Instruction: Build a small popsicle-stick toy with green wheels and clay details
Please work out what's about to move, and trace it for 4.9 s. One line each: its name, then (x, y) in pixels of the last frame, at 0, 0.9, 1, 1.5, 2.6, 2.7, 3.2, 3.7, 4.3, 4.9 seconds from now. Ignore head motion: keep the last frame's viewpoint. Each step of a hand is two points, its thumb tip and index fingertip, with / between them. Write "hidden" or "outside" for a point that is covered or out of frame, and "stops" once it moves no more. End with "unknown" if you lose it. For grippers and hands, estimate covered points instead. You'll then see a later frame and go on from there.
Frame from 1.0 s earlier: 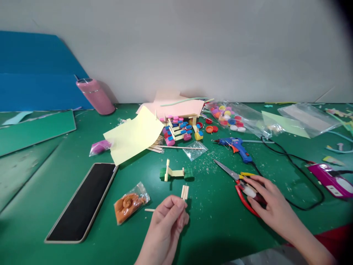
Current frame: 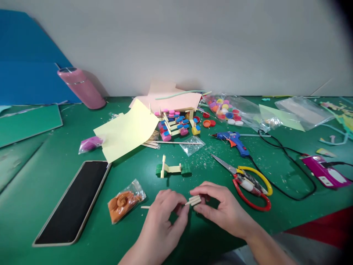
small bundle of short wooden sticks: (194, 200) (209, 158) (198, 159) (193, 171) (193, 192) (194, 193) (195, 193) (199, 189) (202, 187) (198, 188)
left hand: (187, 203)/(188, 212) (164, 178)/(153, 159) (167, 175)/(156, 157) (168, 177)/(160, 161) (198, 192)/(200, 196) (199, 193)/(201, 198) (200, 199)/(202, 195) (201, 201)/(190, 180) (202, 190)/(198, 186) (202, 191)/(205, 192)
right hand: (196, 208)/(190, 197) (210, 160)/(210, 155) (198, 160)/(196, 157) (192, 172)/(190, 169) (194, 202)/(193, 187) (196, 201)/(194, 190) (197, 199)/(196, 186) (200, 194)/(200, 188) (203, 192)/(203, 185) (202, 195)/(200, 189)

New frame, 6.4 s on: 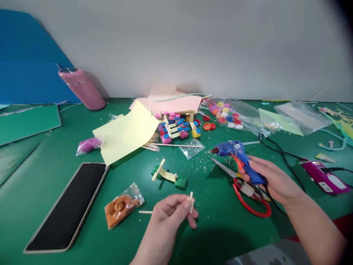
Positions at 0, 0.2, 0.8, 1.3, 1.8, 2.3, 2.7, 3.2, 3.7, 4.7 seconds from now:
small bundle of short wooden sticks: (191, 201) (189, 200) (184, 202) (186, 203) stops
blue hot glue gun: (237, 153) (232, 170) (235, 188) (235, 188) (234, 187) (236, 187) (234, 187) (234, 184) (236, 185) (237, 186)
left hand: (193, 198)/(197, 205) (192, 198)/(193, 206) (188, 202)/(189, 207) stops
right hand: (245, 162)/(236, 164) (245, 185)/(236, 181) (244, 206)/(240, 205) (245, 208)/(235, 203) (244, 206)/(236, 204) (246, 207)/(237, 206) (245, 207)/(237, 205) (245, 204)/(236, 202) (246, 204)/(239, 204) (248, 205)/(240, 203)

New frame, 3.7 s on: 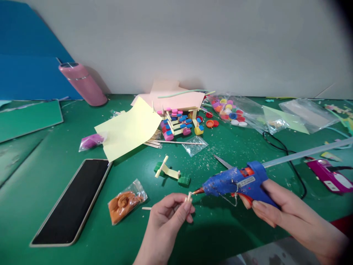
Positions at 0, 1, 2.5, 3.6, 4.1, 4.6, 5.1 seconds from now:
small bundle of short wooden sticks: (189, 199) (191, 198) (192, 197) (195, 193) (193, 186) (190, 177) (188, 177)
blue hot glue gun: (242, 183) (243, 183) (233, 169) (238, 147) stops
left hand: (194, 202)/(194, 205) (193, 201)/(195, 204) (193, 196)/(196, 200) (196, 191)/(200, 200) (195, 195)/(195, 191) (179, 192)/(173, 178) (180, 188)/(176, 174)
right hand: (252, 202)/(244, 201) (253, 203)/(245, 201) (241, 186)/(236, 188) (214, 188)/(213, 175) (199, 192)/(197, 188) (195, 181)/(192, 177) (193, 181)/(190, 177)

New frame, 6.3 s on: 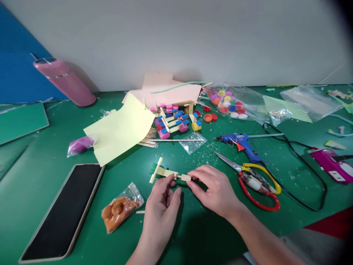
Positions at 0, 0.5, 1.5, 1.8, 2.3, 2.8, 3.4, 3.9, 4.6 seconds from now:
right hand: (191, 181)/(187, 177) (190, 182)/(187, 176) (190, 182)/(186, 176) (190, 181)/(185, 176) (190, 183)/(185, 173) (188, 184)/(185, 170) (186, 183)/(183, 174) stops

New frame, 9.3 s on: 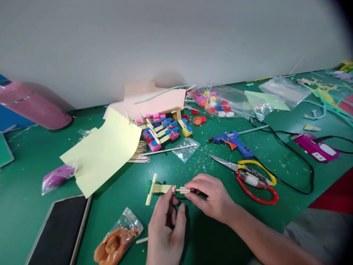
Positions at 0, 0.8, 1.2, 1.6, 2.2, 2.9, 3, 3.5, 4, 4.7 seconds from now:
small bundle of short wooden sticks: (184, 191) (186, 193) (186, 193) (186, 193) (186, 193) (184, 192) (185, 192) (184, 183) stops
single short wooden stick: (143, 240) (143, 240) (143, 240) (143, 240) (143, 240) (143, 240) (143, 240) (143, 240) (152, 233) (173, 231)
right hand: (187, 195)/(184, 190) (222, 194)/(198, 184) unknown

